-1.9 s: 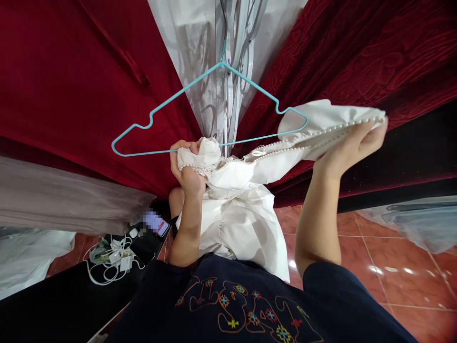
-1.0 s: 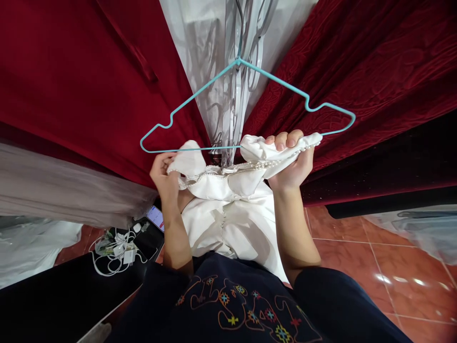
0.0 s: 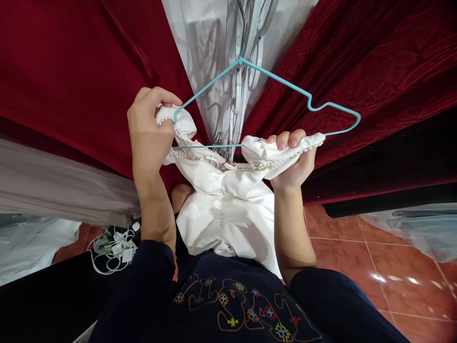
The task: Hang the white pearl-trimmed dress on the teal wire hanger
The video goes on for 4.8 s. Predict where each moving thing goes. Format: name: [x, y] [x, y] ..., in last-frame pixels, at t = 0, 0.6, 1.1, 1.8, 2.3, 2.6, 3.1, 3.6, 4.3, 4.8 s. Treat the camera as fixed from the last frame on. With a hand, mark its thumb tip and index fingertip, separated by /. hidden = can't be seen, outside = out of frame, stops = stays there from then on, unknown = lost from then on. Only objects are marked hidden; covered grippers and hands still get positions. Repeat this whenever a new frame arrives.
white pearl-trimmed dress: [228, 200] [231, 199] [236, 193] [236, 192] [232, 192] [234, 191] [235, 192] [232, 186] [226, 196] [228, 195]
teal wire hanger: [240, 109] [239, 107] [233, 106] [232, 106] [231, 108] [231, 106] [233, 107] [232, 104] [237, 108] [235, 108]
left hand: [165, 124]/[181, 103] [198, 132]/[211, 128] [195, 131]/[202, 141] [192, 132]/[200, 141] [191, 130]/[199, 140] [191, 129]/[199, 138] [193, 131]/[201, 141] [193, 131]/[201, 140] [183, 133]/[163, 118] [120, 124]/[125, 111]
right hand: [320, 131]/[291, 150] [318, 130]/[290, 145] [331, 136]/[338, 139] [337, 116]/[364, 104] [278, 125]/[311, 107] [326, 123]/[333, 119] [331, 117]/[333, 129] [247, 196]/[230, 191] [257, 147]/[249, 151] [267, 136]/[250, 149]

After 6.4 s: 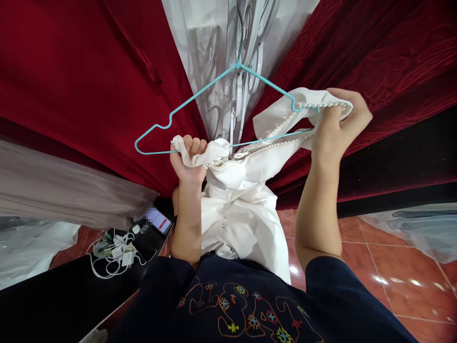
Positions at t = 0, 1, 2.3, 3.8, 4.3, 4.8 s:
left hand: [170, 133]/[185, 154] [180, 136]/[194, 146] [210, 136]/[225, 136] [196, 131]/[202, 143] [202, 147]/[213, 150] [156, 110]/[156, 104]
right hand: [330, 108]/[325, 93] [314, 144]/[290, 152] [317, 142]/[293, 152] [264, 168]/[258, 166] [258, 142]/[243, 149] [268, 143]/[245, 150]

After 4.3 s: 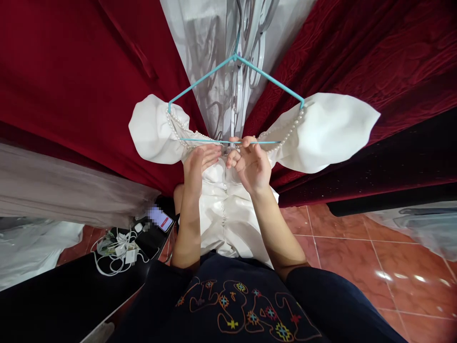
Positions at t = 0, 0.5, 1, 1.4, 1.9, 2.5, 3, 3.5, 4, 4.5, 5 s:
white pearl-trimmed dress: [230, 194] [233, 196] [229, 196] [235, 195] [239, 195] [239, 196] [227, 206] [222, 208] [221, 207] [221, 206] [225, 202]
teal wire hanger: [234, 105] [233, 102] [231, 104] [231, 105] [234, 105] [239, 104] [250, 101] [253, 99] [257, 97] [254, 99] [248, 100]
left hand: [201, 144]/[213, 148] [152, 107]/[152, 100] [158, 141]/[176, 141] [158, 139]/[186, 153] [166, 132]/[187, 152] [173, 134]/[190, 145] [170, 136]/[175, 142] [149, 119]/[145, 106] [153, 124]/[153, 106] [141, 137]/[147, 113] [165, 122]/[171, 103]
right hand: [260, 138]/[244, 146] [271, 139]/[247, 148] [259, 138]/[247, 147] [257, 149]/[244, 151] [314, 99]/[297, 93] [323, 135]/[301, 141] [329, 136]/[296, 154] [324, 135]/[297, 153] [330, 130]/[296, 149] [323, 126]/[293, 147] [333, 129]/[290, 151]

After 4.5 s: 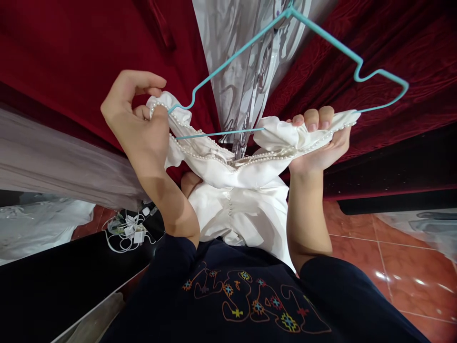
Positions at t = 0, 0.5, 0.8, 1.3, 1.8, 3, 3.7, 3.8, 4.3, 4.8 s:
white pearl-trimmed dress: [237, 193] [243, 189] [246, 187] [254, 187] [255, 180] [244, 183] [247, 183] [248, 184] [243, 185] [249, 184]
teal wire hanger: [283, 76] [279, 75] [276, 76] [268, 78] [261, 75] [267, 77] [264, 78] [264, 77] [263, 77] [257, 82]
left hand: [156, 114]/[165, 85] [183, 98]/[193, 74] [238, 135]/[242, 136] [216, 106]/[226, 127] [205, 108]/[218, 128] [217, 125]/[214, 118] [159, 101]/[168, 100] [162, 100]/[171, 100] [190, 124]/[205, 121] [189, 119]/[211, 109]
right hand: [364, 110]/[323, 133] [385, 109]/[320, 137] [387, 115]/[320, 137] [340, 118]/[339, 125] [386, 66]/[412, 48] [285, 132]/[280, 129] [280, 136]/[281, 136] [281, 137]/[282, 137] [276, 131]/[279, 133] [298, 135]/[287, 135]

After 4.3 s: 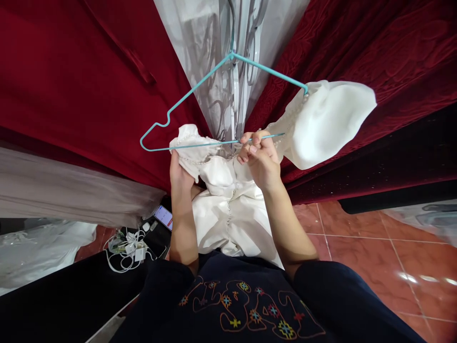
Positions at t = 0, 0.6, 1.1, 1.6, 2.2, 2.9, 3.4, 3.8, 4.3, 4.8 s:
white pearl-trimmed dress: [228, 197] [236, 196] [237, 193] [241, 194] [233, 198] [231, 202] [230, 203] [234, 201] [241, 191] [237, 191]
left hand: [176, 144]/[190, 140] [175, 141]/[193, 131] [174, 140]/[192, 130] unknown
right hand: [250, 148]/[255, 147] [268, 150]/[259, 150] [315, 100]/[301, 94] [341, 121]/[322, 123] [315, 130]/[287, 145] [318, 135]/[288, 146] [314, 131]/[286, 146] [315, 130]/[285, 143] [341, 137]/[358, 131] [368, 94]/[412, 64]

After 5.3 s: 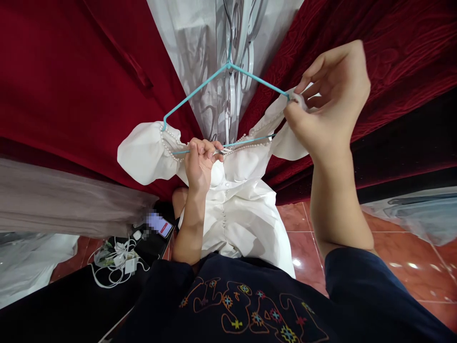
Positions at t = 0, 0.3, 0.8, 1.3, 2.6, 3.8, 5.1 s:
white pearl-trimmed dress: [236, 192] [233, 193] [237, 192] [235, 193] [227, 199] [232, 197] [235, 193]
left hand: [191, 136]/[202, 156] [189, 134]/[200, 154] [192, 135]/[200, 154] [192, 137]/[200, 153] [147, 137]/[150, 115] [166, 144]/[181, 159] [166, 137]/[185, 157]
right hand: [291, 103]/[309, 82] [314, 106]/[310, 107] [342, 119]/[335, 138] [290, 159]/[332, 137] [229, 151]/[218, 142] [233, 154]/[219, 150] [327, 118]/[318, 120]

